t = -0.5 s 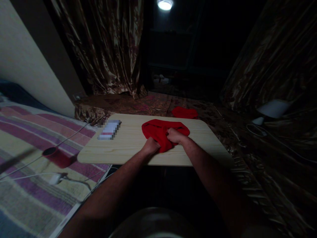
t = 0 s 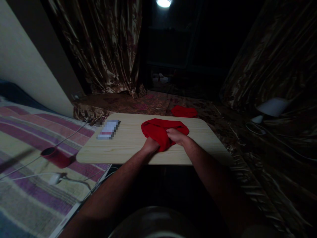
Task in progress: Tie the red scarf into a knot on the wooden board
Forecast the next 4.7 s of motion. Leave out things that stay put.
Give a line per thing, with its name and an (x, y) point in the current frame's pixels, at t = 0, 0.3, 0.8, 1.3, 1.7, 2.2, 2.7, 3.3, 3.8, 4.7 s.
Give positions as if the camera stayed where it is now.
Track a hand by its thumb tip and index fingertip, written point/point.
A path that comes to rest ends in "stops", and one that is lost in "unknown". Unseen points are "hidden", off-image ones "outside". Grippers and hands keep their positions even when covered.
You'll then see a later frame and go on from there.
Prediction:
red fringed scarf: (162, 132) (162, 132) (161, 132) (163, 133) (163, 137) (164, 139) (164, 137) (165, 136) (165, 134) (167, 139)
left hand: (166, 139)/(163, 131) (166, 139)/(164, 132) (162, 140)/(161, 134) (157, 133)/(156, 130) (156, 145)/(155, 142) (159, 146)/(156, 144) (152, 128)/(148, 122) (150, 126)/(148, 120) (150, 126)/(149, 121) (167, 134)/(168, 134)
right hand: (160, 137)/(159, 136) (160, 138)/(160, 138) (163, 134)/(162, 132) (169, 129)/(169, 130) (170, 135)/(168, 130) (172, 135)/(172, 134) (180, 129)/(180, 122) (185, 129)/(181, 121) (186, 128)/(182, 120) (173, 133)/(171, 133)

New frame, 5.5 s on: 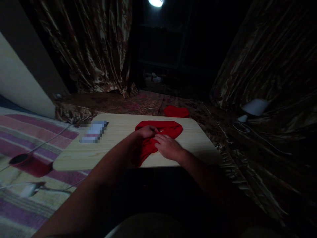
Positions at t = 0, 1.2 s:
red fringed scarf: (153, 138) (160, 141)
right hand: (157, 147)/(154, 146) (175, 137)/(172, 137)

